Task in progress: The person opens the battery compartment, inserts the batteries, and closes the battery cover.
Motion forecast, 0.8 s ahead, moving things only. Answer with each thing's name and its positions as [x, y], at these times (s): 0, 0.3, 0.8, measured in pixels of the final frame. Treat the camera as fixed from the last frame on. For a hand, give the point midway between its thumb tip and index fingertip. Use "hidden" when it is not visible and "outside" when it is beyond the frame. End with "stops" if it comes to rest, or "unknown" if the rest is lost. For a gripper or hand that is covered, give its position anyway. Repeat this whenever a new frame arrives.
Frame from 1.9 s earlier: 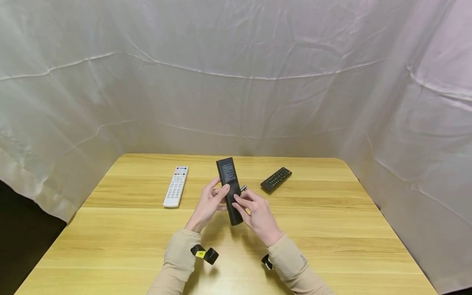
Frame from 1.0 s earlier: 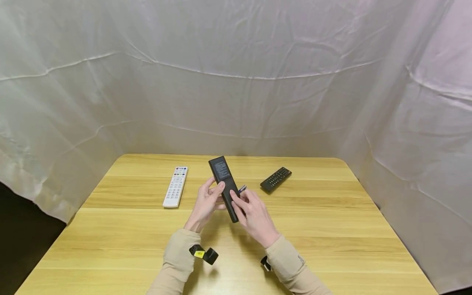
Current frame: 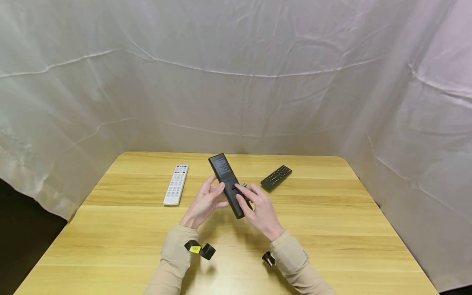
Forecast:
right hand: [238, 190] [243, 188] [250, 184]

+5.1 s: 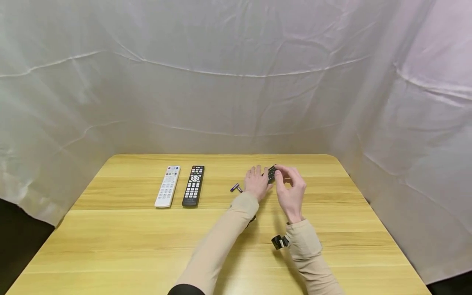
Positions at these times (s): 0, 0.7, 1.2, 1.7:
short black remote: [268, 176] [268, 176] [264, 164] [247, 170]
left hand: [271, 176] [263, 178] [261, 170] [248, 169]

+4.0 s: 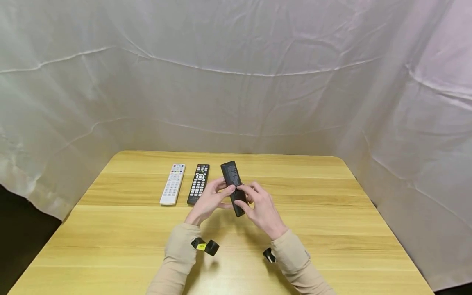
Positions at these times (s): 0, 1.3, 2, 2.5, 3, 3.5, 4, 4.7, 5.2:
black battery cover: [239, 203] [246, 193] [269, 188] [276, 188] [284, 192] [285, 200] [285, 202] stops
left hand: [238, 183] [237, 184] [232, 181] [231, 181] stops
right hand: [238, 195] [245, 192] [266, 184] [274, 184] [283, 189] [283, 197] stops

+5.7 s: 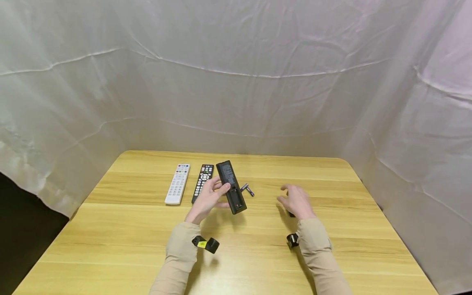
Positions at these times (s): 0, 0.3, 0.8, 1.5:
right hand: [281, 193] [269, 192] [259, 190] [254, 193]

